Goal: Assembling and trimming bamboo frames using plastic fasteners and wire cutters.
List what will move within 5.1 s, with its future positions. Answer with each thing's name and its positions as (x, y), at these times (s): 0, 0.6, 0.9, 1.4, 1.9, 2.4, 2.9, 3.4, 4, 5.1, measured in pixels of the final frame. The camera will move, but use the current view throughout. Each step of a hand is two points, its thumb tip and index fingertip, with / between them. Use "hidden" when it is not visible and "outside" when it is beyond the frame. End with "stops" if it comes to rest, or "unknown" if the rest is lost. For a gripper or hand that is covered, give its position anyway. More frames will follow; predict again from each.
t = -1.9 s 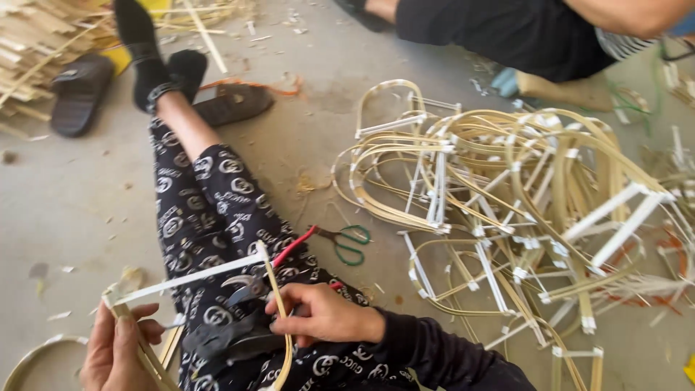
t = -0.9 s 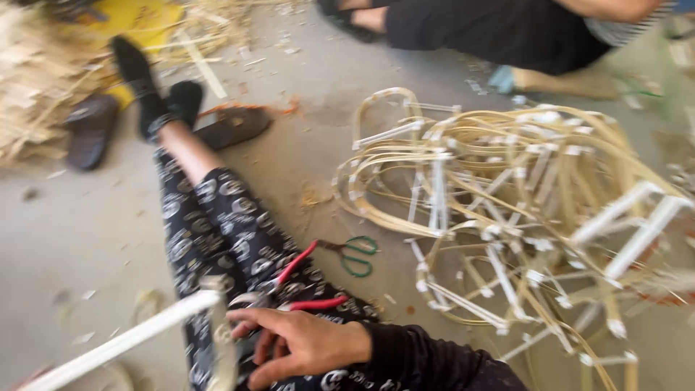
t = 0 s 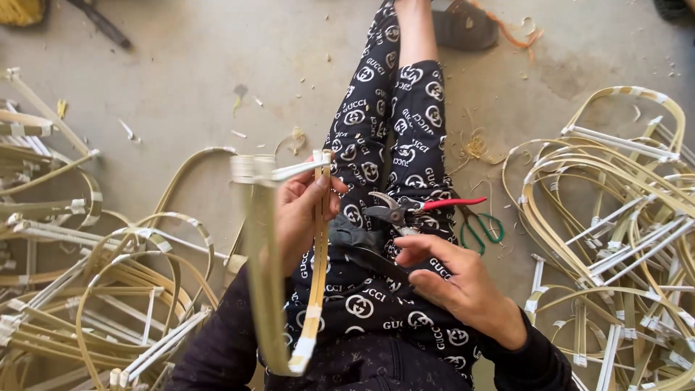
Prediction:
U-shaped bamboo frame with white crossbar: (285, 255) (408, 233) (412, 251) (565, 212) hidden hidden hidden hidden hidden hidden
U-shaped bamboo frame with white crossbar: (201, 206) (201, 206) (201, 206) (201, 206) (201, 206) (287, 153) (379, 222) (349, 254) (355, 315) (381, 343)
left hand: (322, 176)/(333, 156) (369, 287)/(379, 225) (373, 336)/(394, 270) (236, 176)/(228, 157) (229, 196)/(212, 179) (259, 200)/(269, 190) (314, 195)/(302, 152) (310, 170)/(320, 152) (366, 274)/(384, 265) (383, 297)/(399, 293)
right hand: (412, 276)/(401, 241) (425, 223)/(415, 217) (420, 227)/(407, 218) (568, 230)/(555, 218) (689, 295)/(677, 278) (479, 219)/(458, 207) (441, 230)/(425, 207) (382, 332)/(367, 303) (407, 274)/(401, 272) (408, 308)/(408, 300)

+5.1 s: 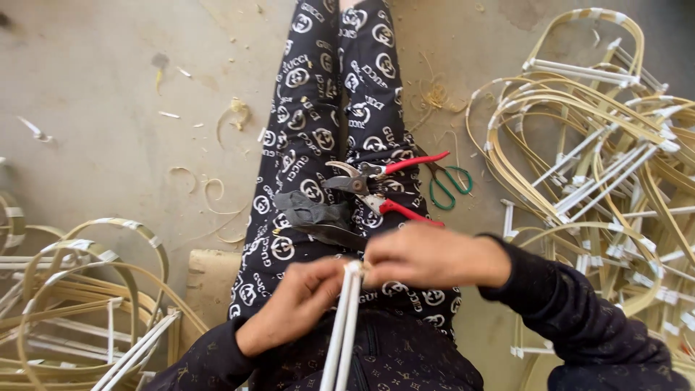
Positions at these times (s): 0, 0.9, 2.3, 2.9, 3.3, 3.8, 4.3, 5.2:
U-shaped bamboo frame with white crossbar: (344, 328) (321, 296) (313, 291) (333, 280) (349, 289) (342, 291) (311, 286) (335, 292)
red-handled pruning shears: (375, 187) (370, 238) (373, 216) (383, 181) (395, 207) (411, 213) (425, 246) (421, 259)
left hand: (345, 277)/(362, 269) (320, 235)/(333, 218) (317, 227)/(334, 212) (286, 323)/(337, 286) (347, 229)/(362, 211) (339, 231)/(353, 217) (332, 232)/(346, 204) (347, 242)/(364, 227)
right hand: (372, 283)/(372, 274) (378, 258)/(371, 198) (370, 220)/(369, 200) (346, 205)/(339, 179) (365, 243)/(375, 189) (386, 243)/(413, 183) (402, 243)/(397, 205) (388, 264)/(386, 248)

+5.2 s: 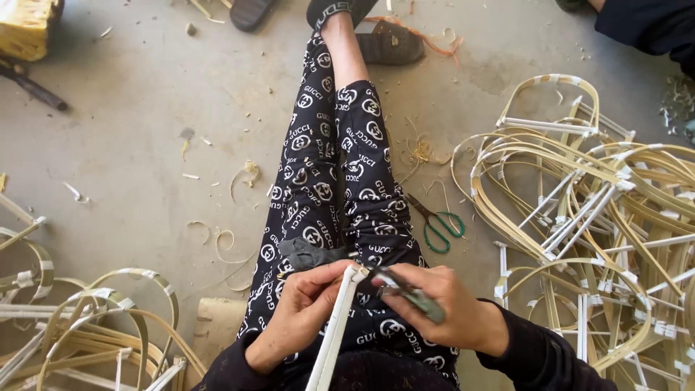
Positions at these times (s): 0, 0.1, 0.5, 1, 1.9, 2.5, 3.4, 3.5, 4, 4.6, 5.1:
U-shaped bamboo frame with white crossbar: (336, 329) (335, 326) (338, 328) (336, 328) (317, 329) (268, 243) (344, 259) (341, 254) (324, 260) (341, 297) (351, 336)
red-handled pruning shears: (408, 291) (411, 287) (412, 290) (384, 274) (366, 257) (358, 189) stops
wooden-handled knife: (379, 293) (379, 293) (379, 293) (379, 293) (379, 293) (343, 284) (382, 283) (381, 278) (404, 337) (394, 363) (354, 332)
left hand: (346, 282)/(361, 267) (345, 279)/(361, 264) (345, 279)/(358, 261) (337, 275)/(349, 255) (320, 275)/(334, 258) (202, 244)/(194, 189) (285, 280)/(288, 249) (309, 297)/(324, 279) (308, 297)/(321, 287) (321, 315)/(338, 310) (293, 340)/(305, 332)
right hand: (382, 300)/(380, 284) (393, 290)/(383, 270) (382, 300)/(375, 279) (380, 288)/(381, 243) (366, 268)/(371, 258) (334, 289)/(327, 260) (346, 256)/(340, 240) (346, 251)/(339, 237) (376, 284)/(350, 302) (342, 326)/(329, 294) (332, 320)/(325, 294)

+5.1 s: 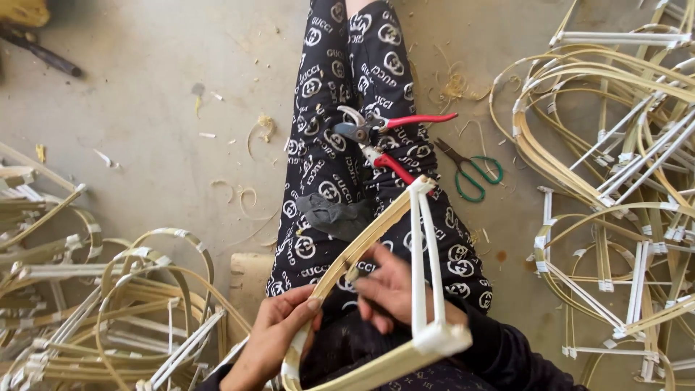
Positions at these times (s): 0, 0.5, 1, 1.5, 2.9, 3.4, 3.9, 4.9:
U-shaped bamboo frame with white crossbar: (375, 299) (367, 295) (363, 267) (344, 294) (377, 283) (348, 307) (356, 299) (401, 315)
wooden-handled knife: (375, 299) (361, 297) (359, 294) (421, 320) (360, 311) (399, 305) (362, 315) (369, 326)
left hand: (315, 303)/(329, 293) (317, 311)/(328, 299) (326, 281)/(338, 288) (304, 323)/(313, 312) (325, 296)/(338, 292) (296, 339)/(312, 330) (310, 330)/(327, 324) (323, 308)/(337, 304)
right hand: (353, 285)/(346, 257) (361, 282)/(352, 268) (349, 289)/(342, 265) (364, 277)/(349, 263) (344, 302)/(333, 274) (367, 278)/(364, 280) (347, 305)/(336, 287) (353, 313)/(341, 291)

